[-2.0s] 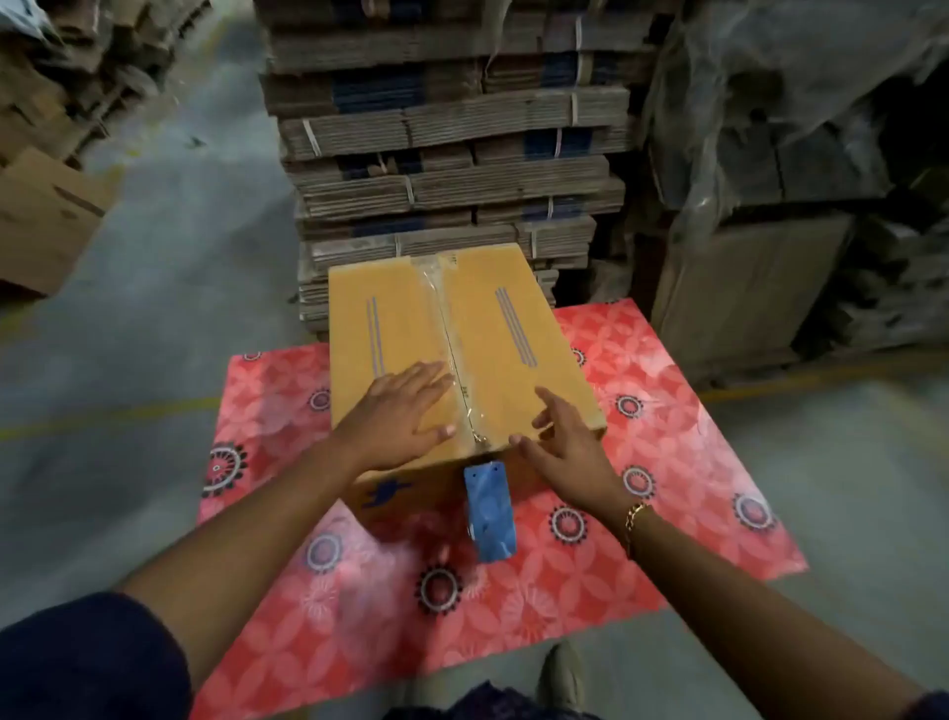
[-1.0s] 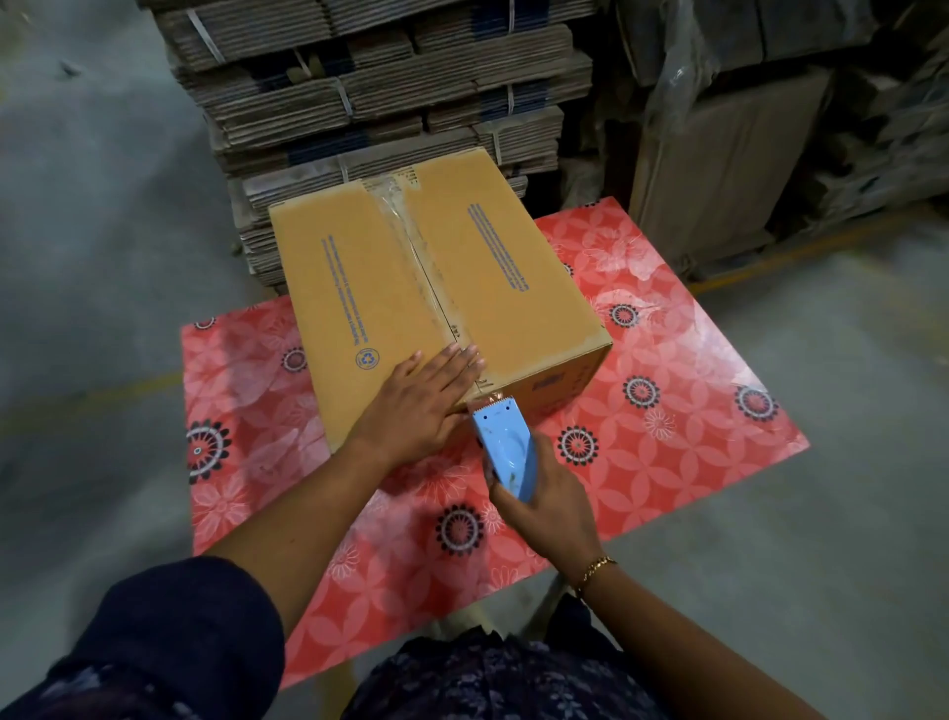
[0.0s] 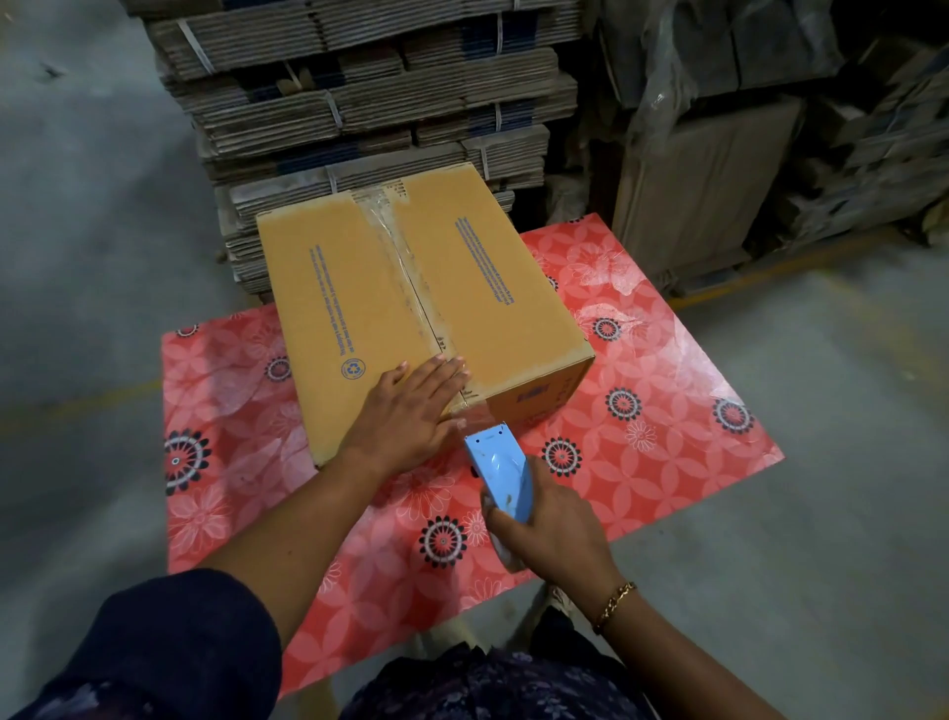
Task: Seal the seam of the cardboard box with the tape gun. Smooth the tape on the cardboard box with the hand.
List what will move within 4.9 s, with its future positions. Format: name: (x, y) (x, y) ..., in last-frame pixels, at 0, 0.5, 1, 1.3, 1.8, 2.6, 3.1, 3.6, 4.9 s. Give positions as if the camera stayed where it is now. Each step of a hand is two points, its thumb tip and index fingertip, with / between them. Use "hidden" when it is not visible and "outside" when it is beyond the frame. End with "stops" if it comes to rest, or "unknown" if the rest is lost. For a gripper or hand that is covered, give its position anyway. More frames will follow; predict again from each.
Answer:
brown cardboard box: (412, 298) (412, 298) (412, 298) (412, 298) (412, 298) (412, 298) (412, 298) (431, 277) (444, 276)
blue tape gun with clear tape roll: (503, 480) (513, 489) (494, 504) (505, 509) (513, 503) stops
left hand: (460, 416)/(460, 368) (461, 416)/(458, 373) (458, 415)/(458, 370) (459, 412)/(459, 368) (459, 415)/(459, 369) (441, 428)/(460, 417) (444, 432)/(450, 424) (481, 375)/(497, 340) (483, 366)/(498, 337)
right hand: (487, 505)/(519, 478) (481, 482)/(505, 480) (516, 518)/(486, 480) (516, 541)/(505, 499) (495, 423)/(491, 430) (486, 414)/(488, 424) (488, 416)/(491, 423) (545, 366)/(544, 358) (567, 341)/(554, 345)

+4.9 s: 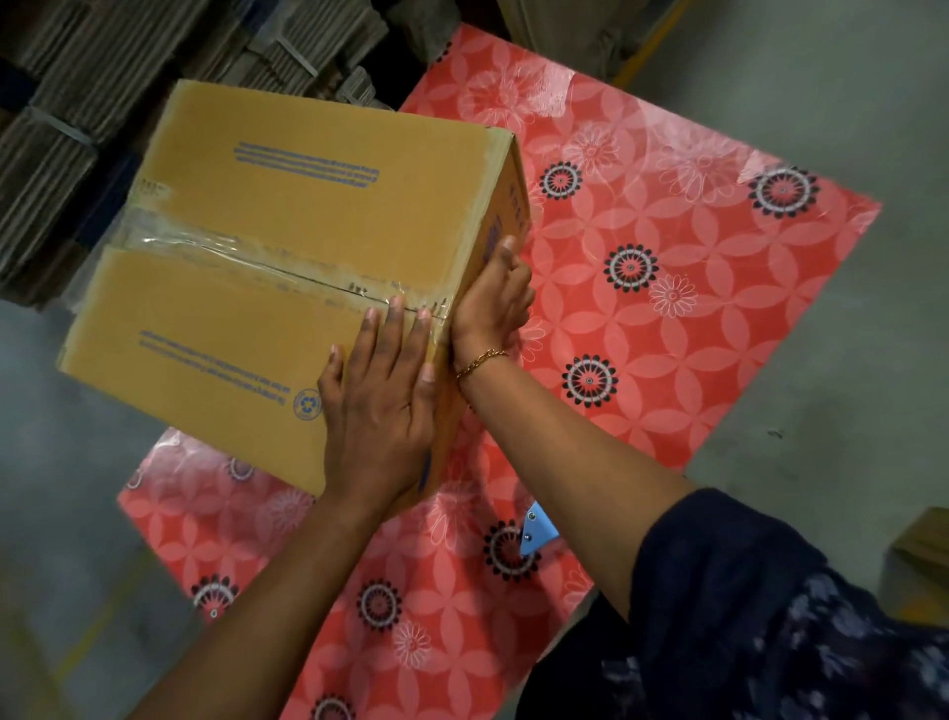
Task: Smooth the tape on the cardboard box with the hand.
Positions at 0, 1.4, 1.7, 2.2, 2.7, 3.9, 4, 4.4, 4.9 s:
brown cardboard box: (297, 279) (270, 282) (259, 288) (285, 324) (295, 332) (207, 482) stops
blue tape gun with clear tape roll: (541, 527) (541, 527) (541, 527) (541, 527) (541, 527) (552, 508) (554, 512) (413, 540) outside
left hand: (419, 368)/(417, 312) (437, 375)/(391, 311) (438, 381)/(368, 318) (436, 458)/(377, 384) (278, 501)/(267, 501) (470, 561)/(471, 543) (474, 560)/(477, 543) (389, 522)/(449, 512) outside/(20, 250)
right hand: (513, 246)/(504, 254) (473, 249)/(470, 177) (456, 316)/(391, 276) (474, 400)/(433, 385) (454, 254)/(475, 231) (575, 470)/(619, 459) (578, 474)/(611, 458) (444, 430)/(414, 382) (0, 56)/(98, 133)

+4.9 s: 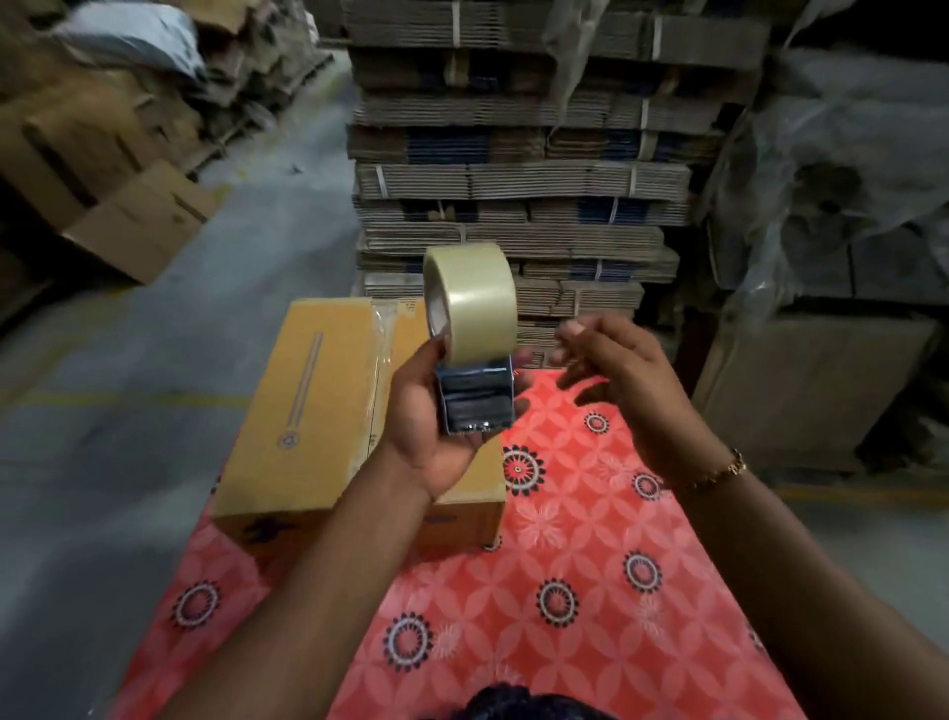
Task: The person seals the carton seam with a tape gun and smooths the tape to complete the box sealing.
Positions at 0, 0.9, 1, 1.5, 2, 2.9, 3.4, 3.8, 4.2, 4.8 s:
blue tape gun with clear tape roll: (473, 341) (437, 301) (442, 307) (464, 325) (470, 421) (475, 438) stops
left hand: (456, 334)/(518, 341) (428, 298)/(477, 308) (430, 303)/(478, 312) (452, 319)/(499, 333) (453, 426)/(459, 418) (460, 535)/(469, 510) (466, 509)/(468, 508) (468, 510)/(468, 508) stops
right hand: (568, 330)/(557, 340) (465, 393)/(456, 412) (469, 402)/(461, 419) (485, 430)/(477, 446) (485, 509)/(477, 520) (482, 512)/(474, 526) (488, 533)/(493, 532) (507, 514)/(508, 496) (503, 512)/(502, 504) (507, 506)/(509, 507)

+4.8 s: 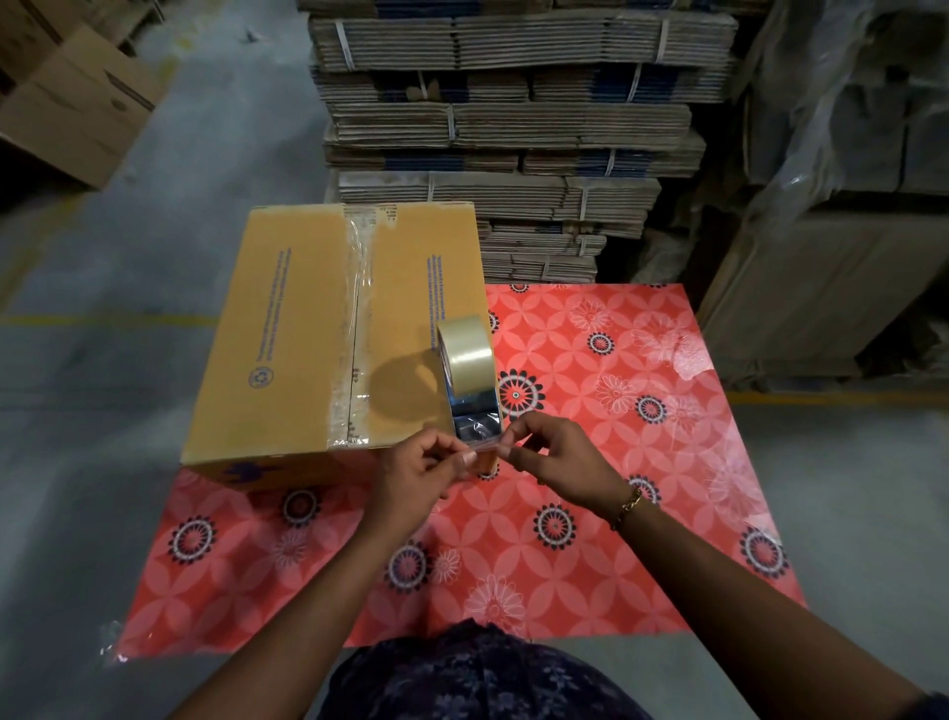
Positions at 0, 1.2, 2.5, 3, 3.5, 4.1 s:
blue tape gun with clear tape roll: (469, 377) (469, 377) (466, 377) (592, 397) (661, 393) (641, 368)
left hand: (470, 455)/(465, 453) (474, 440)/(452, 434) (436, 364)/(469, 360) (581, 389)/(609, 390) (645, 373)/(672, 384) (636, 351)/(645, 364)
right hand: (504, 448)/(508, 449) (481, 440)/(488, 453) (491, 357)/(465, 353) (612, 394)/(589, 387) (674, 385)/(659, 385) (650, 366)/(643, 361)

